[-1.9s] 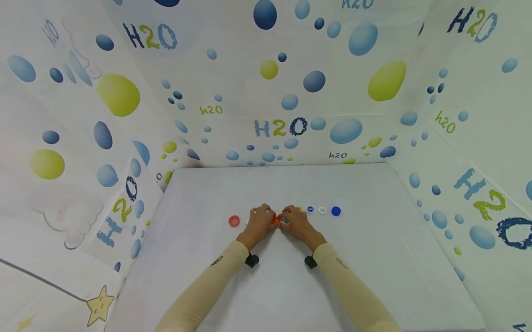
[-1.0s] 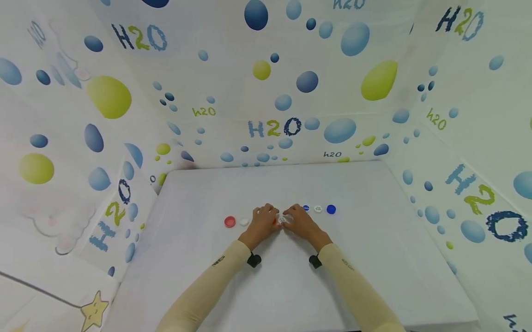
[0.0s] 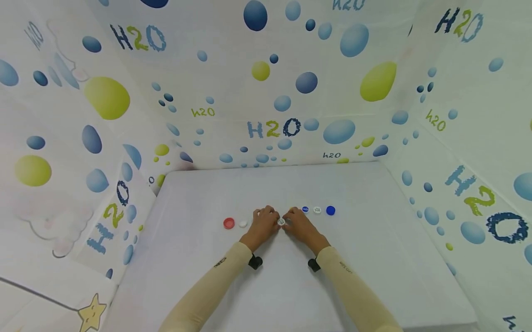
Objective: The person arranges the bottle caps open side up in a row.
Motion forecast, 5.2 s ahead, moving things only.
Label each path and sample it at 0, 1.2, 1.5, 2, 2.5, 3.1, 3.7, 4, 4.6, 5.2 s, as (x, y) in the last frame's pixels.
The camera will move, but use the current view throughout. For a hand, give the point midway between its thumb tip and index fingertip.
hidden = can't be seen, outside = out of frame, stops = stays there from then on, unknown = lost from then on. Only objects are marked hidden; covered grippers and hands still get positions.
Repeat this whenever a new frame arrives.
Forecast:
left hand: (273, 223) (274, 222) (275, 221) (275, 221) (275, 221) (276, 222) (276, 222) (276, 222) (286, 213) (286, 209)
right hand: (276, 224) (278, 224) (278, 223) (278, 222) (278, 219) (278, 222) (278, 223) (280, 222) (293, 209) (291, 209)

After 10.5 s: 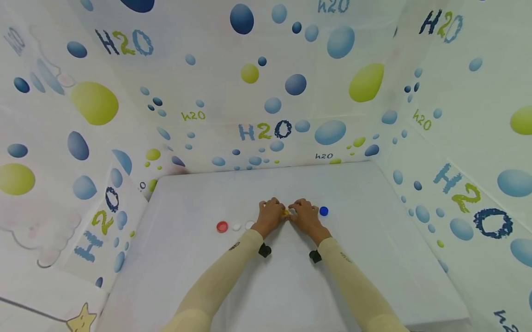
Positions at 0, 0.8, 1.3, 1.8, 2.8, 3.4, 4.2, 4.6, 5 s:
left hand: (280, 213) (289, 212) (290, 212) (290, 212) (289, 210) (289, 208) (290, 211) stops

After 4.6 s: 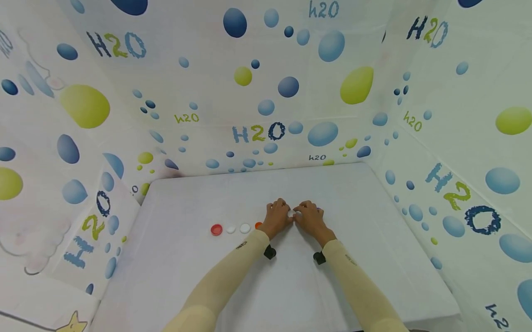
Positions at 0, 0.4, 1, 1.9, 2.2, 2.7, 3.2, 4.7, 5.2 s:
right hand: (287, 213) (287, 214) (290, 209) (296, 212) stops

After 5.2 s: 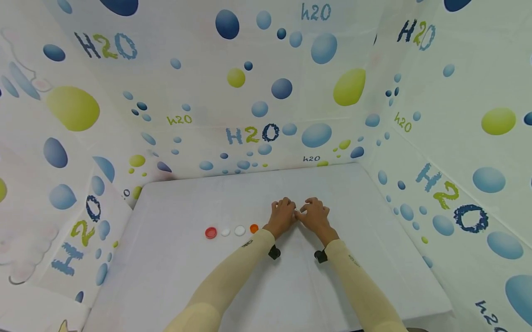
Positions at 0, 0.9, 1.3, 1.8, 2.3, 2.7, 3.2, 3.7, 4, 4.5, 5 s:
left hand: (290, 212) (290, 212) (290, 213) (290, 212) (290, 214) (291, 215) (289, 216) (290, 215) (294, 213) (298, 212) (301, 213)
right hand: (291, 213) (291, 211) (292, 210) (293, 210) (292, 213) (293, 215) (293, 215) (294, 214) (297, 211) (304, 211) (308, 213)

